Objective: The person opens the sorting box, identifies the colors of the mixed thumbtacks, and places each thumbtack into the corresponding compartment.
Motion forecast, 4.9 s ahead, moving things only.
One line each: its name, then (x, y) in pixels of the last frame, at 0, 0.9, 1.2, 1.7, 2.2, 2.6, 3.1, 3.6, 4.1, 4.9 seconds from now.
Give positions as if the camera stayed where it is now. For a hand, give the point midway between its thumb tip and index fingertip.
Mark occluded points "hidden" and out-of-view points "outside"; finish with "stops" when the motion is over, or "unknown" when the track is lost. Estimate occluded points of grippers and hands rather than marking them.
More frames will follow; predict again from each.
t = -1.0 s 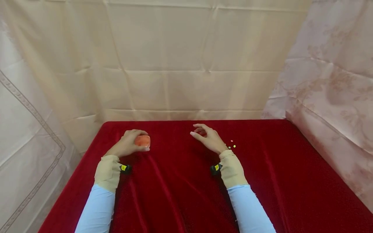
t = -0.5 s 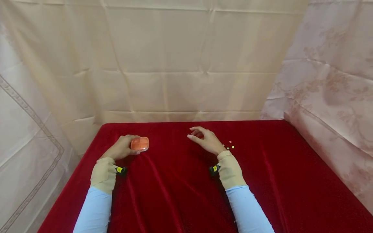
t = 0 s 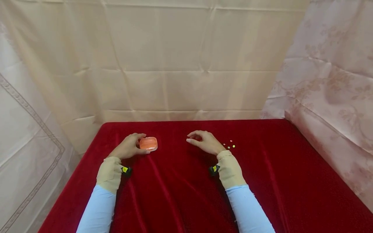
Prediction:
orange sorting box with clear hinged lid: (149, 144) (172, 149) (177, 152) (184, 157) stops
left hand: (148, 143) (173, 149) (177, 151) (184, 156) (186, 159) (185, 159) (183, 162) stops
right hand: (189, 139) (190, 149) (191, 153) (192, 157) stops

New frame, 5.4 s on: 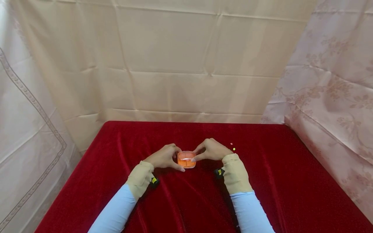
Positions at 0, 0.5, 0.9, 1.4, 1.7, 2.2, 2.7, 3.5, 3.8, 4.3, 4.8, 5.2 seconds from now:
right hand: (193, 158) (192, 156) (192, 153) (193, 150) (193, 148) (193, 146) (194, 146) (197, 146) (198, 146) (203, 145) (210, 145) (217, 144)

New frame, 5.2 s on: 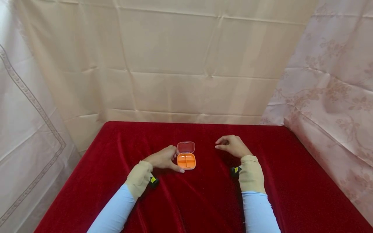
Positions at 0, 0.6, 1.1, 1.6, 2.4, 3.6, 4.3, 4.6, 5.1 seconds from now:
small green thumbtack: (229, 151) (229, 151) (229, 151) (229, 151) (228, 150) (231, 142) (228, 141) stops
right hand: (217, 145) (227, 147) (230, 149) (230, 150) (230, 151) (232, 142) (229, 142) stops

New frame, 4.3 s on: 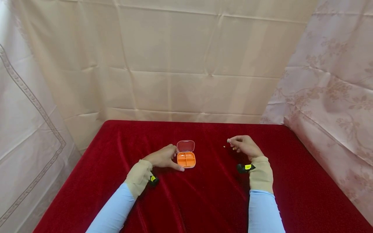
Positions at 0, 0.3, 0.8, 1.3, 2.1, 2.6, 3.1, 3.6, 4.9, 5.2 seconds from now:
small green thumbtack: (228, 140) (226, 141) (226, 142) (225, 142) (221, 144) (218, 144) (216, 144) (214, 145) (209, 146) (208, 147)
right hand: (229, 141) (228, 141) (227, 142) (227, 143) (223, 144) (220, 145) (219, 145) (216, 146) (211, 147) (210, 148)

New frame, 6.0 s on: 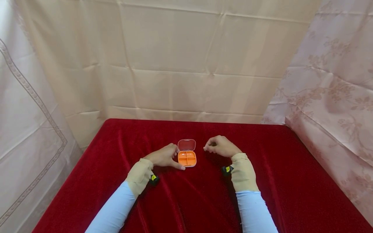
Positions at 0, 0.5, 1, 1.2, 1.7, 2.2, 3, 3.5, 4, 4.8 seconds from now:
small green thumbtack: (204, 149) (201, 149) (198, 152) (197, 152) (196, 152) (195, 152) (192, 153) (190, 154) (188, 154) (184, 156)
right hand: (206, 150) (204, 150) (200, 152) (199, 153) (198, 153) (197, 153) (194, 154) (191, 155) (189, 155) (185, 157)

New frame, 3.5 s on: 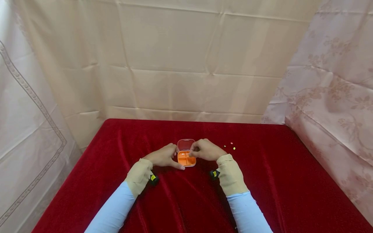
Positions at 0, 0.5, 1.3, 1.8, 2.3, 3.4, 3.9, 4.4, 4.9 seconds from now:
small green thumbtack: (189, 154) (187, 154) (184, 156) (182, 158) (182, 159) hidden hidden hidden hidden
right hand: (191, 155) (188, 154) (185, 157) (183, 158) (183, 159) (184, 160) (202, 149) (205, 147) (208, 145)

